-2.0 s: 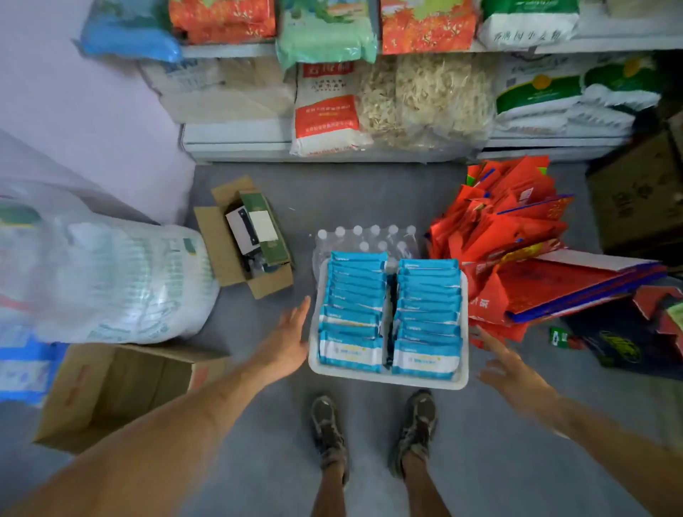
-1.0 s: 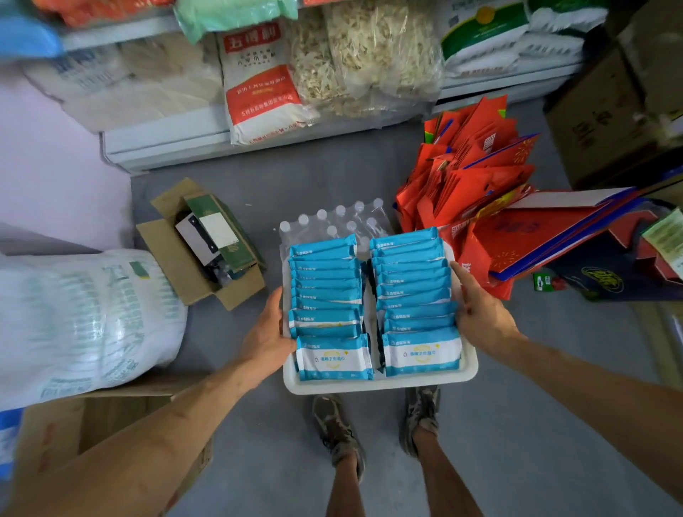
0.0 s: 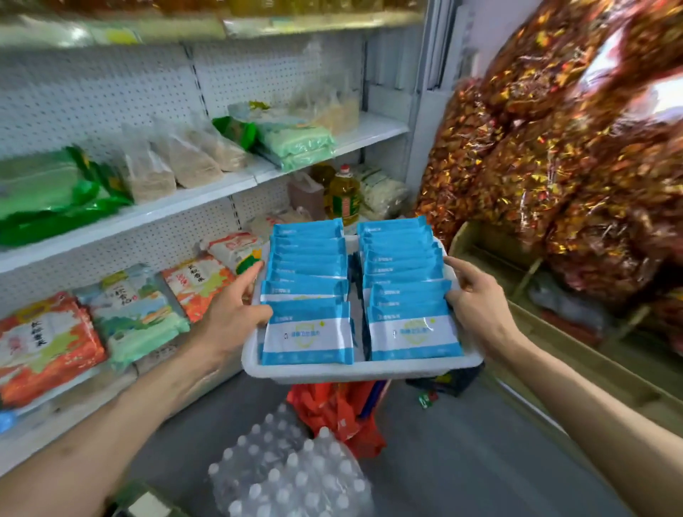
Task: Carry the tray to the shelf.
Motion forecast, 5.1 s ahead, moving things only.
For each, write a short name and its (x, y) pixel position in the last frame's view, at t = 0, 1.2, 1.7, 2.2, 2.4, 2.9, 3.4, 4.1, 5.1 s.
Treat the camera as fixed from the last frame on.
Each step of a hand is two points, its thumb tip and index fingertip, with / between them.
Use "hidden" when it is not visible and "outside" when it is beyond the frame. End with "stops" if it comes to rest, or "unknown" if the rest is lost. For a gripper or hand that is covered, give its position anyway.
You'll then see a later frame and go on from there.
white plastic tray of blue packets: (359, 309) outside hidden hidden hidden hidden hidden hidden hidden
left hand: (276, 316)/(268, 261) outside unknown
right hand: (447, 297)/(438, 257) outside unknown

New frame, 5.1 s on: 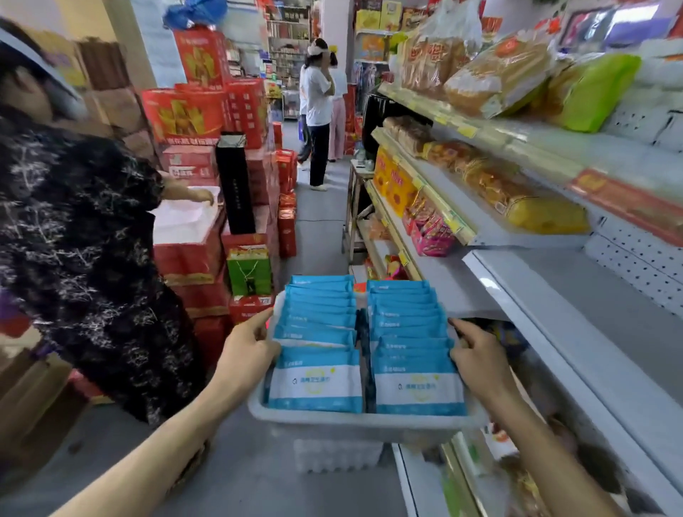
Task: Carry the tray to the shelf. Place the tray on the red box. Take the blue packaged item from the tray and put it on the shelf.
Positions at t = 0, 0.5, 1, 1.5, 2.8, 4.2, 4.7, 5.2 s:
white plastic tray of blue packets: (363, 362) (363, 302) (354, 291) (352, 293) (354, 287) stops
blue and white wipes packet: (316, 381) (316, 381) (316, 381) (316, 381) (334, 291) (446, 90) (599, 68) (604, 76)
blue and white wipes packet: (418, 386) (418, 386) (418, 386) (418, 386) (380, 304) (530, 95) outside outside
left hand: (274, 354)/(293, 312) (299, 307)/(309, 283) (304, 297)/(309, 276) (307, 300)/(300, 278) (322, 306)/(329, 306) (438, 106)/(457, 103) (581, 86)/(612, 82) (586, 96)/(615, 93)
right hand: (452, 353)/(445, 320) (422, 293)/(418, 272) (404, 292)/(402, 266) (396, 287)/(399, 266) (398, 300)/(385, 306) (554, 84)/(515, 83) outside outside

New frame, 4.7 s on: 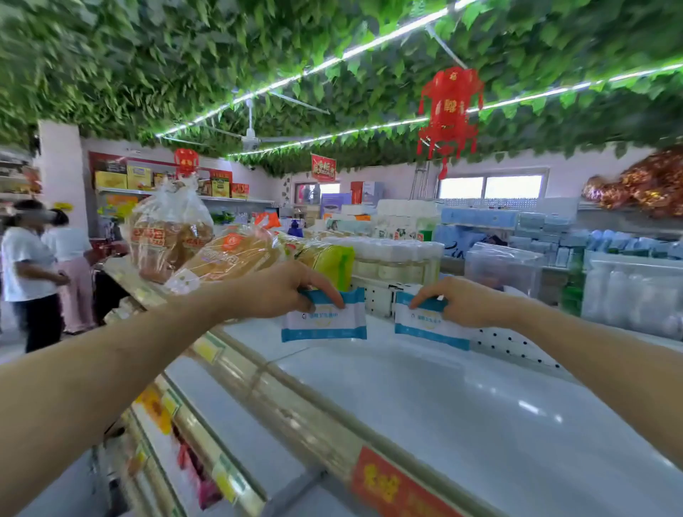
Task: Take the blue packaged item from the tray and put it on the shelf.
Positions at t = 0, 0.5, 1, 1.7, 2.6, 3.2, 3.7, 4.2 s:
blue and white wipes packet: (324, 317) (330, 314) (347, 312) (430, 316) (400, 326) stops
left hand: (315, 304)/(343, 302) (324, 303)/(350, 304) (342, 301)/(364, 301) (420, 307)/(440, 308) (313, 319)/(330, 303) (17, 465)/(56, 425) outside outside
right hand: (447, 308)/(410, 306) (448, 304)/(416, 300) (451, 302)/(420, 297) (539, 344)/(488, 327) (381, 320)/(361, 310) (104, 426)/(90, 398) outside outside

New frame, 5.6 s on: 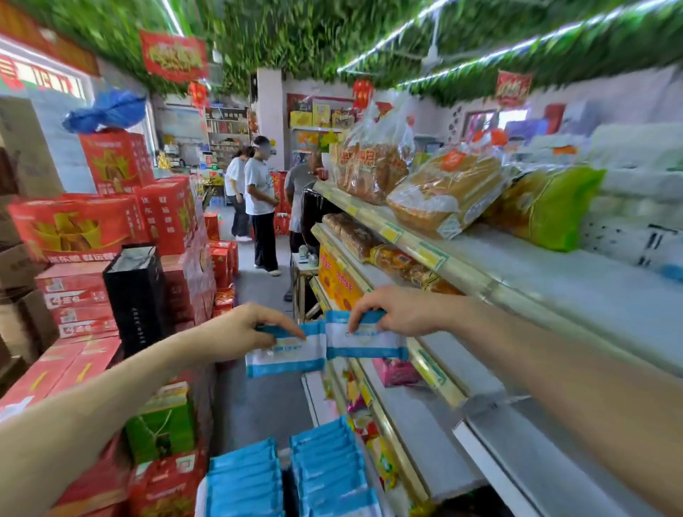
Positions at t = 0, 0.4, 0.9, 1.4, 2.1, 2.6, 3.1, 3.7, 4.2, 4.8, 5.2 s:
blue and white wipes packet: (285, 350) (393, 228) (586, 207) (649, 228) (680, 234) outside outside outside stops
blue and white wipes packet: (365, 336) (472, 238) outside outside outside hidden hidden hidden hidden hidden hidden
left hand: (271, 340)/(302, 334) (370, 226)/(401, 226) (535, 216)/(579, 217) (604, 241)/(657, 242) (637, 255)/outside outside (678, 252)/outside (460, 217)/(474, 216) (276, 382)/(292, 373) outside outside
right hand: (379, 324)/(352, 331) (483, 230)/(452, 230) outside outside outside outside outside (516, 228)/(500, 220) (332, 390)/(322, 386) (362, 516)/outside outside

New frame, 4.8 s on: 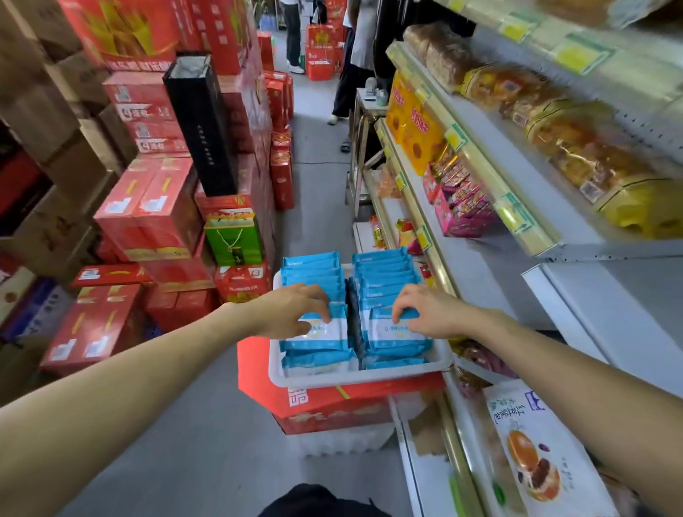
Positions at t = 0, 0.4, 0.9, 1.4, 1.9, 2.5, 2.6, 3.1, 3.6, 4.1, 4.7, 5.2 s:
blue and white wipes packet: (315, 330) (317, 352) (320, 334) (390, 125) outside outside outside outside outside outside outside outside
blue and white wipes packet: (396, 328) (398, 330) (406, 318) (492, 129) outside outside outside outside hidden hidden hidden hidden
left hand: (310, 327)/(328, 322) (303, 341)/(323, 343) (309, 323)/(333, 326) (358, 135)/(399, 131) outside outside outside outside outside outside outside (368, 207)/(371, 188)
right hand: (415, 321)/(395, 326) (418, 336)/(399, 339) (428, 304)/(391, 309) (499, 127)/(445, 127) outside outside outside outside outside outside outside (451, 197)/(431, 199)

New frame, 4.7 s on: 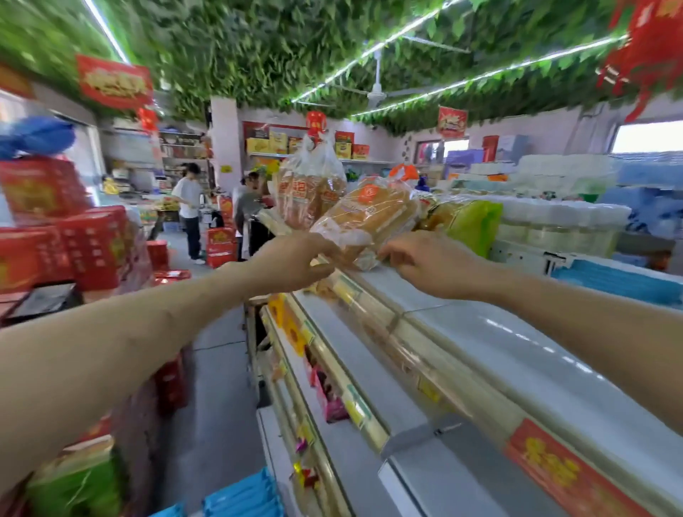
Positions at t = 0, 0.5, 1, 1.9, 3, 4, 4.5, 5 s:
blue and white wipes packet: outside outside outside outside (408, 261) (491, 281) (566, 302) (568, 303)
blue and white wipes packet: outside outside outside outside (507, 271) (587, 305) hidden hidden
left hand: (333, 268)/(340, 259) (176, 466)/(187, 435) outside outside (402, 254)/(419, 252) (488, 276)/(506, 276) (560, 293)/(583, 296) (547, 287)/(574, 282)
right hand: (401, 263)/(381, 260) (265, 430)/(250, 433) outside outside (531, 261)/(486, 257) (609, 300)/(573, 270) outside/(672, 269) (669, 287)/(630, 271)

